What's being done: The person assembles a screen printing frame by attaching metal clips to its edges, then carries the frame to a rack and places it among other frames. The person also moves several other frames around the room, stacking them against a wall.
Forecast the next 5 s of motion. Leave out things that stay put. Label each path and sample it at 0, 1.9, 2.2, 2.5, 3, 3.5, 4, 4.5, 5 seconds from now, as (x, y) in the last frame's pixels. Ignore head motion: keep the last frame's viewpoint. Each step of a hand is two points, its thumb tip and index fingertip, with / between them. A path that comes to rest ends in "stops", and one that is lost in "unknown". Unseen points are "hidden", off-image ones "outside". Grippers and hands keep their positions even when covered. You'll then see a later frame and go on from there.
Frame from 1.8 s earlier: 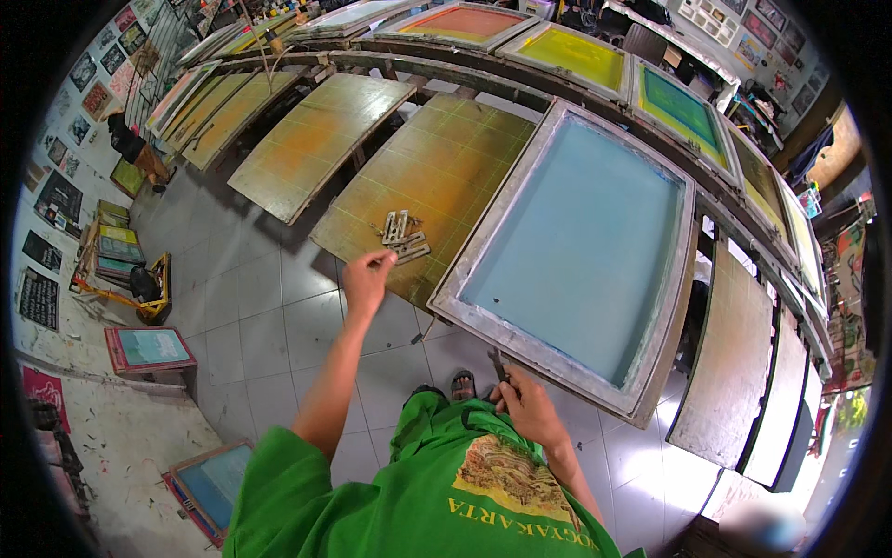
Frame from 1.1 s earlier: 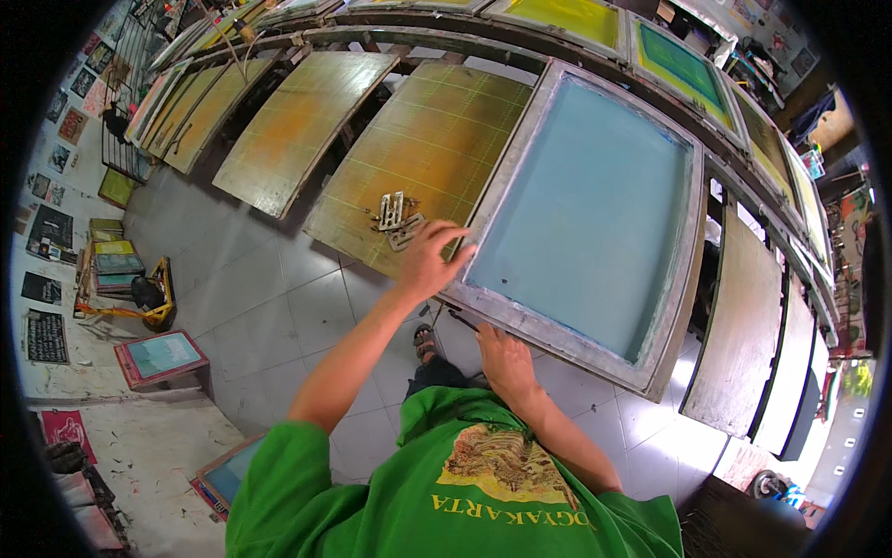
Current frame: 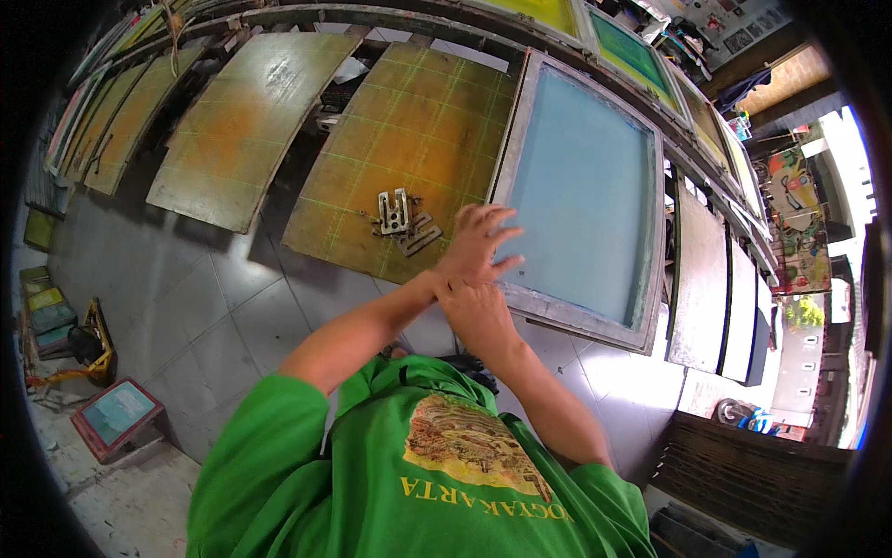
left hand: (519, 259)/(517, 225) (472, 319)/(469, 333) (479, 317)/(470, 322) (481, 313)/(479, 322) (484, 316)/(479, 324) (477, 318)/(470, 329) (467, 318)/(472, 323) (469, 318)/(470, 323) (461, 315)/(465, 325)
right hand: (451, 303)/(447, 292) (463, 341)/(465, 352) (457, 330)/(464, 343) (467, 332)/(467, 339) (471, 326)/(470, 337) (463, 334)/(461, 341) (458, 339)/(455, 346) stops

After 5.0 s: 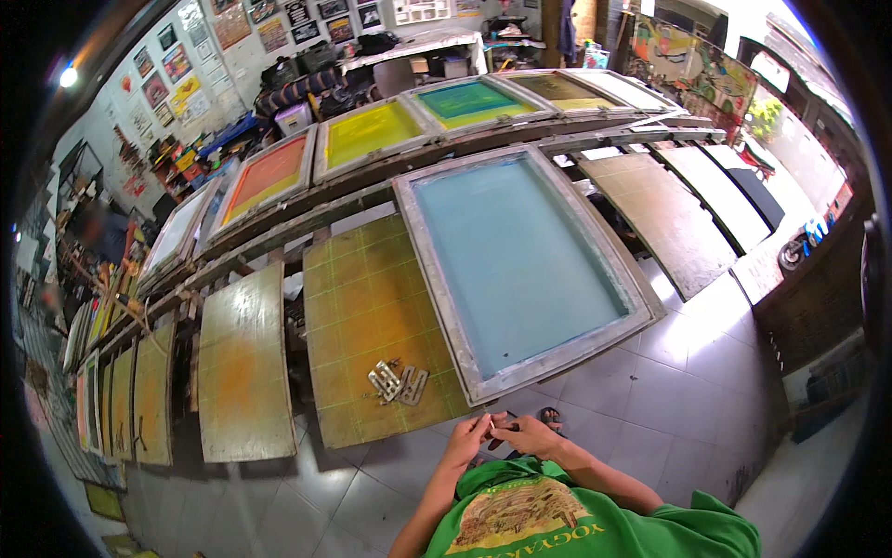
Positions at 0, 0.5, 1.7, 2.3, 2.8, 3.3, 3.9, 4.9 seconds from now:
large blue mesh screen with silver frame: (516, 261) (516, 261) (516, 261) (516, 261) (516, 261) (516, 261) (515, 265) (265, 555)
small dark metal wrench: (507, 425) (503, 429) (508, 431) (506, 427) (536, 424) hidden hidden hidden
left hand: (488, 416)/(499, 419) (484, 418)/(494, 423) (488, 419)/(499, 421) (497, 416)/(492, 423) (456, 425)/(453, 426) (424, 368)/(409, 374) (484, 339)/(478, 377) outside
right hand: (492, 436)/(498, 439) (488, 436)/(491, 438) (494, 438)/(495, 439) (499, 440)/(510, 432) (525, 434)/(536, 424) (637, 283)/(649, 283) (622, 272)/(628, 265) (384, 495)/(389, 465)

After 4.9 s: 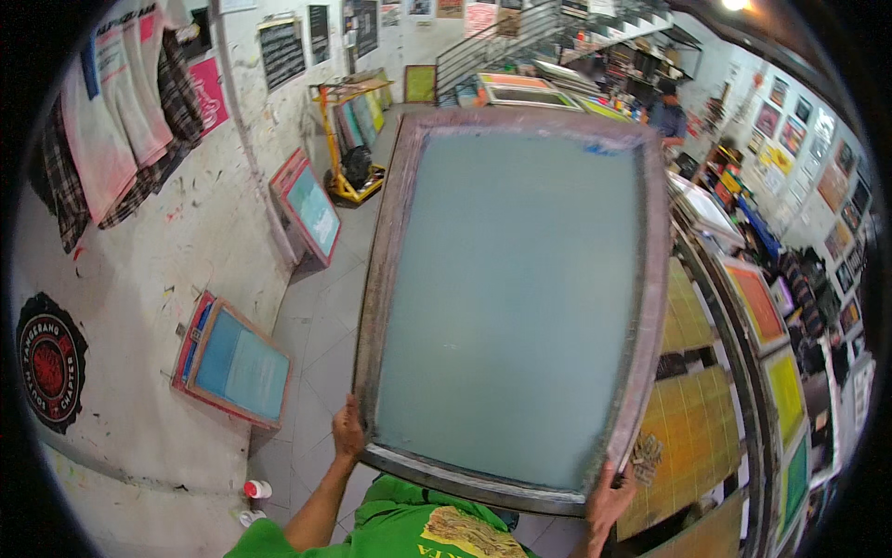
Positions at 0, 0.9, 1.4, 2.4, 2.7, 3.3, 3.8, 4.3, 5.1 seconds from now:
large blue mesh screen with silver frame: (509, 300) (440, 177) (495, 192) (579, 300) (632, 372) (674, 429) (665, 426) (648, 401) hidden
left hand: (350, 399)/(354, 425) (333, 256)/(336, 276) (389, 213)/(385, 228) (529, 278)/(516, 284) (570, 339)/(558, 340) (605, 403)/(598, 392) (601, 403)/(594, 394) (474, 306)/(472, 313) (446, 238)/(441, 249)
right hand: (610, 461)/(616, 462) (506, 247)/(517, 263) (509, 278)/(513, 307) (502, 392)/(491, 411) (536, 483)/(528, 501) (602, 539)/(600, 557) (626, 523)/(629, 536) (567, 346)/(561, 352) (578, 244)/(585, 245)

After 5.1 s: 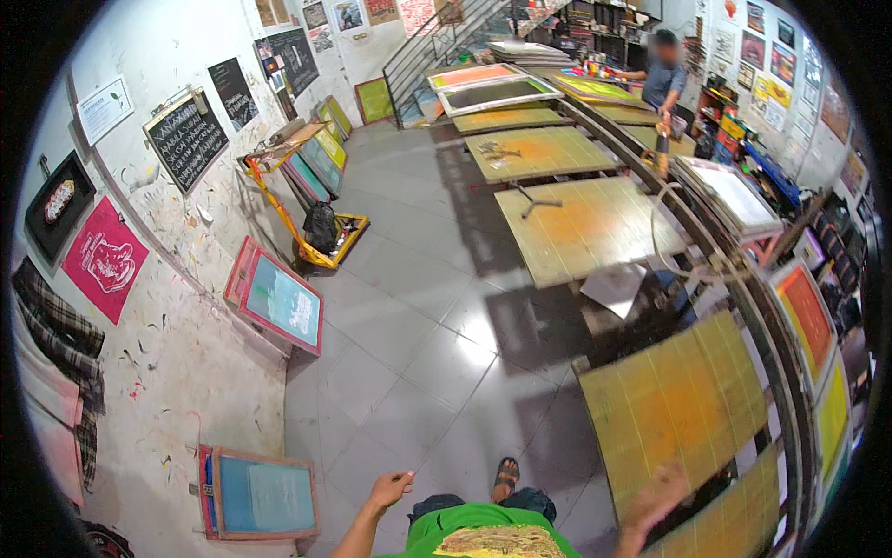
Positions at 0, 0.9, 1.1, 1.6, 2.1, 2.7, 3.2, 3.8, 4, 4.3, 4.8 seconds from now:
left hand: (412, 476)/(411, 481) (369, 273)/(363, 280) (372, 234)/(370, 241) (360, 252)/(359, 260) (355, 185)/(351, 193) (364, 151)/(361, 157) (354, 143)/(353, 149) (357, 117)/(355, 122) (356, 112)/(356, 114) (354, 114)/(354, 117) (351, 98)/(350, 101)
right hand: (658, 477)/(670, 469) (463, 264)/(474, 263) (469, 241)/(482, 243) (418, 164)/(425, 165) (431, 172)/(439, 172) (422, 145)/(428, 144) (405, 119)/(407, 122) (402, 115)/(405, 117) (400, 108)/(403, 110) (385, 95)/(388, 97) (390, 99)/(392, 100)

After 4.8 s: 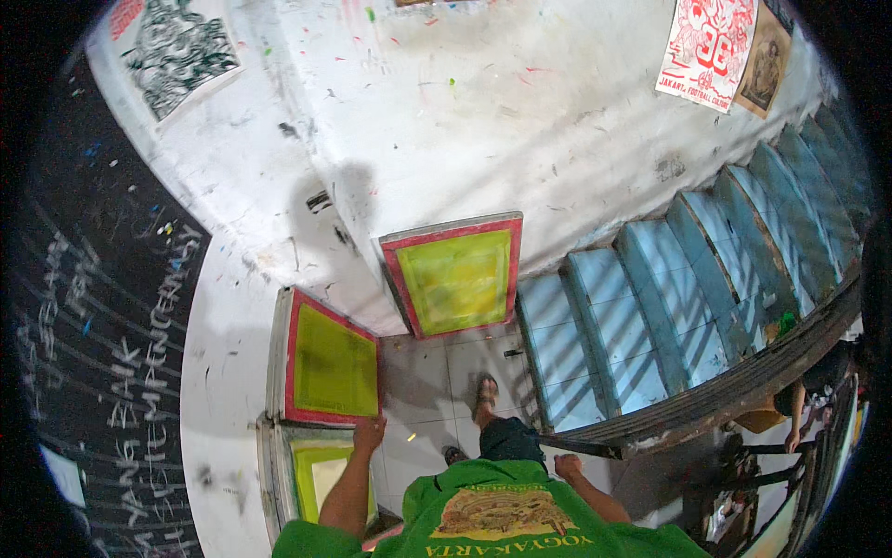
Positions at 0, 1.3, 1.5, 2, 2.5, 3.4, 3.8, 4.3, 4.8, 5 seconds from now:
mottled yellow-green screen with red border: (456, 278) (474, 306) (473, 324) (463, 340) (469, 418) outside outside outside outside outside
plain green screen with red border: hidden (449, 242) (449, 242) (459, 251) (457, 282) (512, 520) outside outside hidden hidden
left hand: (386, 420)/(378, 421) (444, 289)/(438, 273) (432, 271)/(428, 255) (430, 268)/(426, 244) (432, 297)/(436, 281) (522, 514)/(542, 503) outside outside unknown
right hand: (551, 465)/(556, 460) (457, 284)/(462, 264) (458, 300)/(457, 291) (456, 316)/(459, 304) (458, 420)/(475, 411) outside outside outside unknown

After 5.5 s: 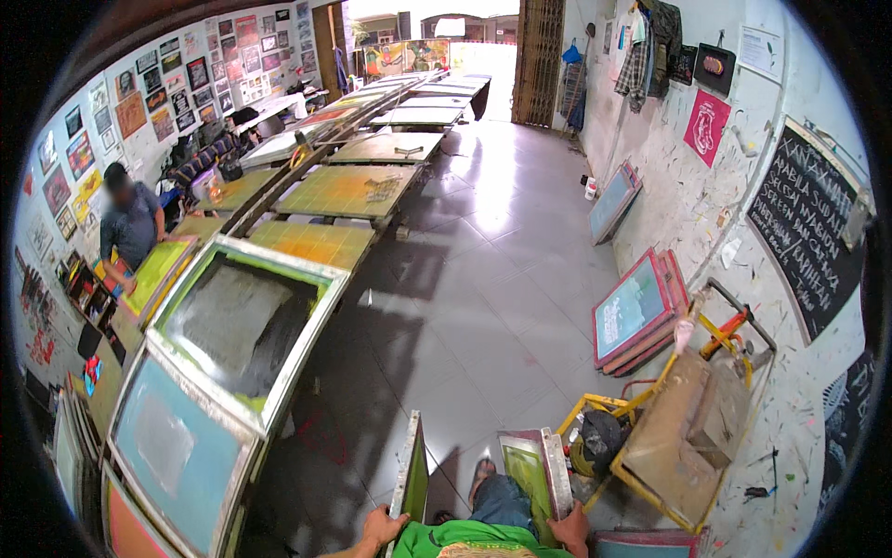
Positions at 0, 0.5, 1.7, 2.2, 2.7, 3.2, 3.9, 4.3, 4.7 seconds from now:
mottled yellow-green screen with red border: (534, 478) (541, 366) (546, 210) (551, 192) (555, 158) (556, 138) (537, 123) (528, 117) (520, 112)
plain green screen with red border: (411, 477) (440, 332) (487, 177) (498, 148) (509, 101) (494, 44) (462, 34) (450, 38) (445, 42)
left hand: (408, 516)/(387, 512) (424, 362)/(409, 360) (479, 182)/(468, 186) (497, 145)/(485, 151) (506, 97)/(497, 100) (492, 26)/(489, 22) (464, 22)/(460, 15) (452, 27)/(449, 19) (447, 33)/(441, 27)
right hand: (547, 521)/(573, 508) (553, 400)/(572, 398) (554, 215)/(568, 226) (559, 197)/(570, 205) (561, 158)/(572, 163) (563, 137)/(570, 141) (544, 123)/(550, 124) (532, 117)/(537, 118) (525, 111)/(529, 112)

